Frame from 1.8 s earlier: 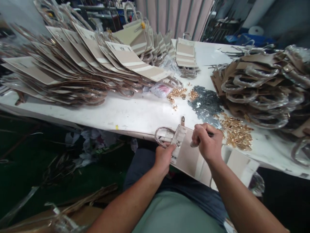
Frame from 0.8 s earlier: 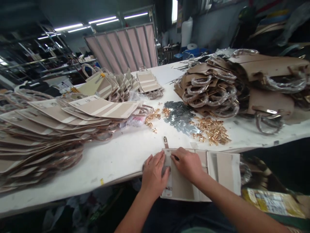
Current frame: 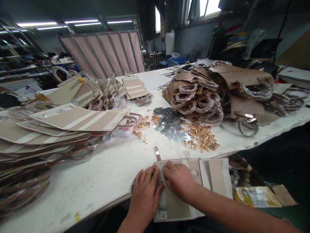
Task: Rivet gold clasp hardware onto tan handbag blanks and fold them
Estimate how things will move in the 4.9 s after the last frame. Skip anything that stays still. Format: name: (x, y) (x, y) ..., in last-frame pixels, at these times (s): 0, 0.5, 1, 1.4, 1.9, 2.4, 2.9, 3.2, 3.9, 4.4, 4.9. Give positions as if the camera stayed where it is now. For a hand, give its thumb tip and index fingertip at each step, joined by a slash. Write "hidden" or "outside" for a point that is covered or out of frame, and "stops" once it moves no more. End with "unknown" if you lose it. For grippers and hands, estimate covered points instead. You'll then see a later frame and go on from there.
tan handbag blank with handles: (193, 190) (193, 192) (191, 193) (193, 194) (193, 196) (192, 203) (192, 200) (194, 202) (194, 202) (195, 201) (194, 198)
slim dark metal hand tool: (174, 157) (176, 150) (181, 139) (179, 139) (179, 139) (163, 166) (165, 164) (166, 166) (165, 165) (166, 167) (169, 168)
left hand: (159, 183)/(160, 168) (159, 185)/(160, 169) (155, 178)/(159, 169) (156, 179)/(158, 171) (156, 179)/(158, 171) (157, 179)/(158, 168) (158, 179)/(159, 168) (158, 178)/(159, 168) (158, 178)/(159, 168) (159, 174)/(161, 171) (156, 170)/(155, 162)
right hand: (168, 175)/(166, 174) (174, 152)/(176, 154) (182, 144)/(181, 143) (183, 144)/(182, 142) (183, 145)/(182, 145) (161, 174)/(160, 175) (164, 171)/(162, 171) (164, 172)/(164, 173) (163, 169)/(164, 169) (165, 172)/(164, 171) (167, 173)/(166, 172)

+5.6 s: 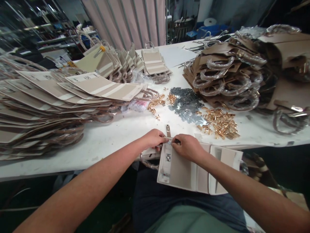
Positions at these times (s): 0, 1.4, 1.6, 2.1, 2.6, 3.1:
tan handbag blank with handles: (198, 167) (195, 167) (195, 169) (192, 167) (193, 171) (188, 168)
slim dark metal hand tool: (176, 142) (175, 133) (169, 131) (165, 142) (161, 134) (158, 143)
right hand: (175, 143)/(174, 145) (163, 128)/(171, 139) (155, 130)/(166, 142) (163, 131)/(172, 144) (150, 132)/(158, 143) (159, 125)/(168, 137)

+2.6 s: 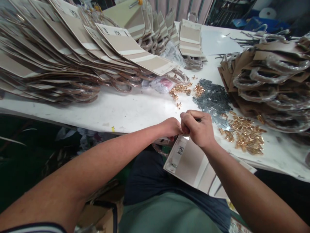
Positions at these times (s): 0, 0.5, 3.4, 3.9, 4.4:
tan handbag blank with handles: (204, 169) (202, 165) hidden hidden outside
slim dark metal hand tool: (195, 121) (190, 130) hidden hidden hidden
small silver backing plate: (186, 137) (185, 137) hidden hidden outside
right hand: (181, 114)/(187, 130) (202, 110)/(205, 127) unknown

